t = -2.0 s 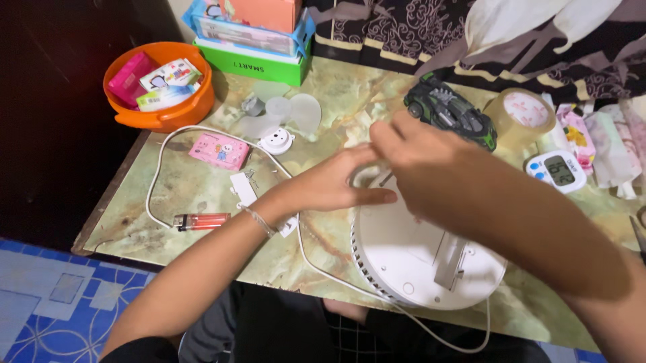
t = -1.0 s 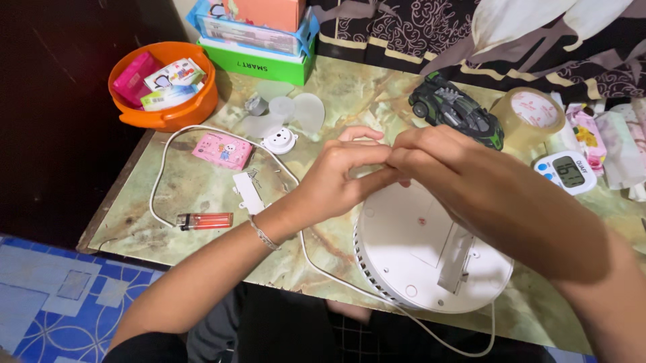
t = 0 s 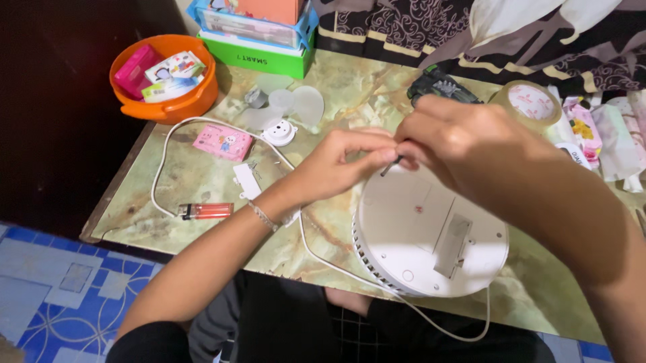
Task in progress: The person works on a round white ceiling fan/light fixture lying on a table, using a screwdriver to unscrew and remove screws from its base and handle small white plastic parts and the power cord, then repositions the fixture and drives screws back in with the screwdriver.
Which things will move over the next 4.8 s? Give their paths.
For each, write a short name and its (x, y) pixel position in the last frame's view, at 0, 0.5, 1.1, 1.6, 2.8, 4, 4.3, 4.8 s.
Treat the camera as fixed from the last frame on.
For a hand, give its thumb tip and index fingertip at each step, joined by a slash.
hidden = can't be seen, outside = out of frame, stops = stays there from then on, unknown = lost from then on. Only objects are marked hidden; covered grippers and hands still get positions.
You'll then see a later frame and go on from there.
black-handled screwdriver: (396, 161) (436, 133) (496, 136) (481, 146) (478, 147) (421, 240) (418, 242) (411, 237)
left hand: (395, 157)/(410, 155) (285, 128)/(282, 120) (275, 168)/(274, 160) (280, 163)/(278, 160) (375, 259)/(377, 248) (367, 259)/(368, 250) stops
right hand: (402, 153)/(416, 150) (448, 132)/(448, 122) (518, 138)/(518, 135) (502, 143)/(506, 139) (499, 145)/(502, 146) (429, 232)/(445, 217) (427, 233)/(441, 219) (405, 234)/(423, 220)

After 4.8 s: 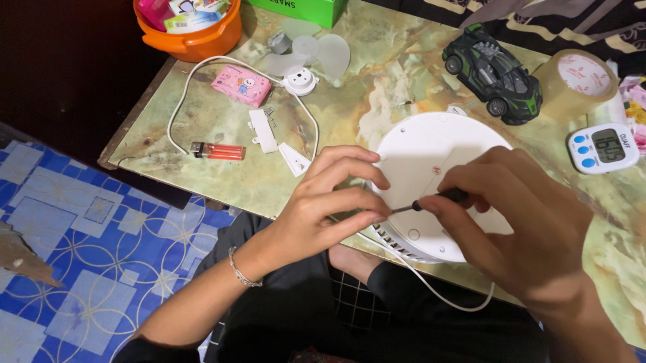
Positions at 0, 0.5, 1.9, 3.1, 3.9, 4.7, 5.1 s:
black-handled screwdriver: (432, 202) (431, 194) (421, 195) (433, 203) (403, 193) (416, 195) (432, 197)
left hand: (377, 222)/(380, 213) (405, 220)/(405, 198) (414, 211)/(419, 191) (406, 215)/(418, 198) (384, 198)/(391, 180) (412, 213)/(419, 202) (411, 215)/(401, 191)
right hand: (426, 198)/(448, 185) (408, 189)/(451, 193) (434, 196)/(444, 171) (414, 194)/(454, 198) (410, 197)/(414, 167) (431, 207)/(418, 164) (418, 204)/(456, 203)

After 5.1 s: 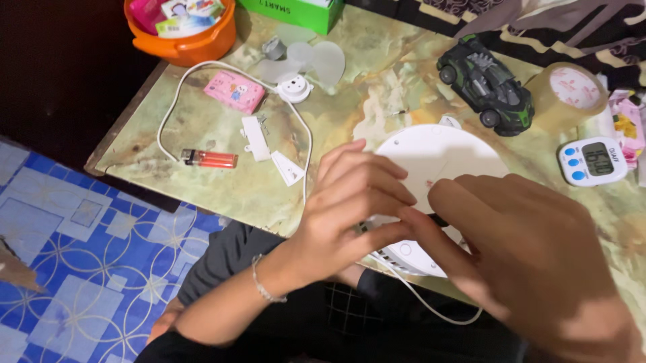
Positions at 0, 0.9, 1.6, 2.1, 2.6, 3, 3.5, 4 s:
black-handled screwdriver: (434, 219) (414, 232) (373, 217) (389, 215) (405, 212) (418, 211) (425, 218) hidden
round white fan/light fixture: (439, 187) (439, 187) (439, 187) (436, 193) (438, 196) (435, 201) (436, 196) (437, 195)
left hand: (412, 237)/(403, 212) (410, 249)/(404, 220) (396, 242)/(406, 212) (390, 251)/(388, 151) (391, 253)/(389, 152) (391, 254)/(386, 152) (397, 266)/(382, 147) (396, 264)/(381, 146)
right hand: (419, 224)/(458, 226) (410, 243)/(436, 230) (414, 256)/(392, 212) (434, 267)/(419, 234) (411, 258)/(406, 227) (437, 243)/(437, 216) (430, 268)/(406, 228) (429, 282)/(401, 243)

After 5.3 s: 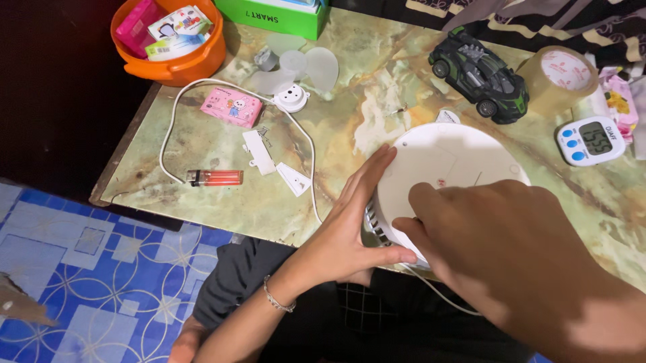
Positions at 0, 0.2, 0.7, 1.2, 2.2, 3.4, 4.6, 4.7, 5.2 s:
black-handled screwdriver: hidden (416, 222) (443, 219) hidden hidden hidden hidden hidden (560, 114)
small metal screw: (399, 230) (399, 230) (402, 229) hidden hidden (416, 226) hidden hidden (415, 225)
left hand: (412, 263)/(388, 151) (411, 263)/(388, 152) (413, 265)/(390, 151) (413, 262)/(391, 151) (416, 258)/(394, 163) (424, 249)/(391, 165) (413, 251)/(405, 152) (415, 251)/(406, 152) (267, 157)/(265, 139)
right hand: (418, 241)/(446, 229) (429, 246)/(442, 221) (457, 269)/(423, 230) (447, 276)/(416, 231) (434, 278)/(426, 234) (438, 260)/(435, 231) (434, 255)/(441, 241) (435, 250)/(442, 233) (561, 120)/(556, 119)

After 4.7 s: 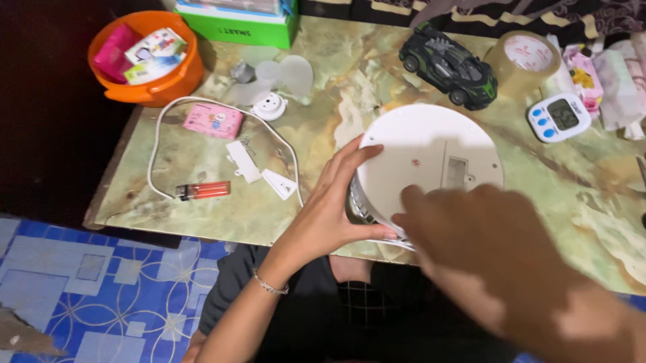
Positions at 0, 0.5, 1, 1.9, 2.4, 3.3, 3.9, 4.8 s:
black-handled screwdriver: hidden (522, 93) (512, 120) (505, 124) (503, 125) (505, 122) (507, 119) (518, 236)
left hand: (395, 239)/(376, 145) (246, 166)/(243, 149) (244, 159)/(246, 151) (261, 151)/(260, 141) (420, 219)/(427, 207) (442, 240)/(454, 224) (437, 238)/(454, 222) (431, 233)/(442, 225)
right hand: (410, 235)/(416, 218) (523, 99)/(520, 98) (513, 124)/(513, 118) (504, 124)/(505, 122) (502, 125)/(505, 124) (504, 123)/(505, 122) (510, 119)/(512, 118) (504, 233)/(533, 216)

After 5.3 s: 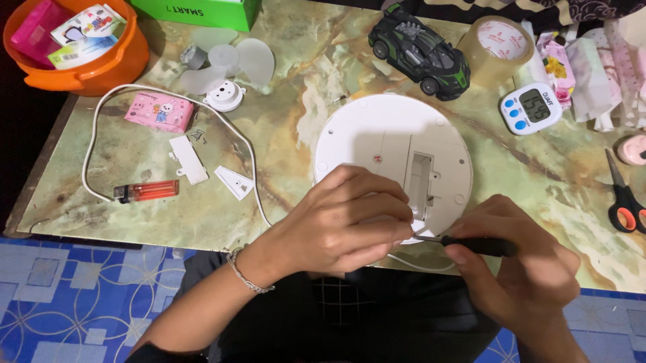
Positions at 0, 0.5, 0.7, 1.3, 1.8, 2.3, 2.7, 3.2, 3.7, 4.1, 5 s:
black-handled screwdriver: (464, 243) (467, 240) (466, 243) (465, 228) (464, 228) (465, 233) (457, 237) (457, 224) (453, 221) (454, 234) (437, 219)
left hand: (392, 240)/(405, 232) (392, 241)/(404, 233) (392, 242)/(404, 234) (394, 241)/(404, 229) (396, 242)/(402, 233) (396, 242)/(403, 232) (399, 235)/(406, 222) (425, 245)/(422, 226) (436, 253)/(442, 209) (439, 247)/(445, 223) (433, 233)/(445, 219)
right hand: (446, 237)/(469, 219) (449, 234)/(471, 218) (446, 236)/(473, 219) (446, 223)/(475, 208) (445, 227)/(466, 207) (441, 229)/(474, 203) (425, 229)/(460, 219) (451, 237)/(455, 183) (442, 225)/(465, 215) (450, 248)/(462, 212) (449, 224)/(458, 192)

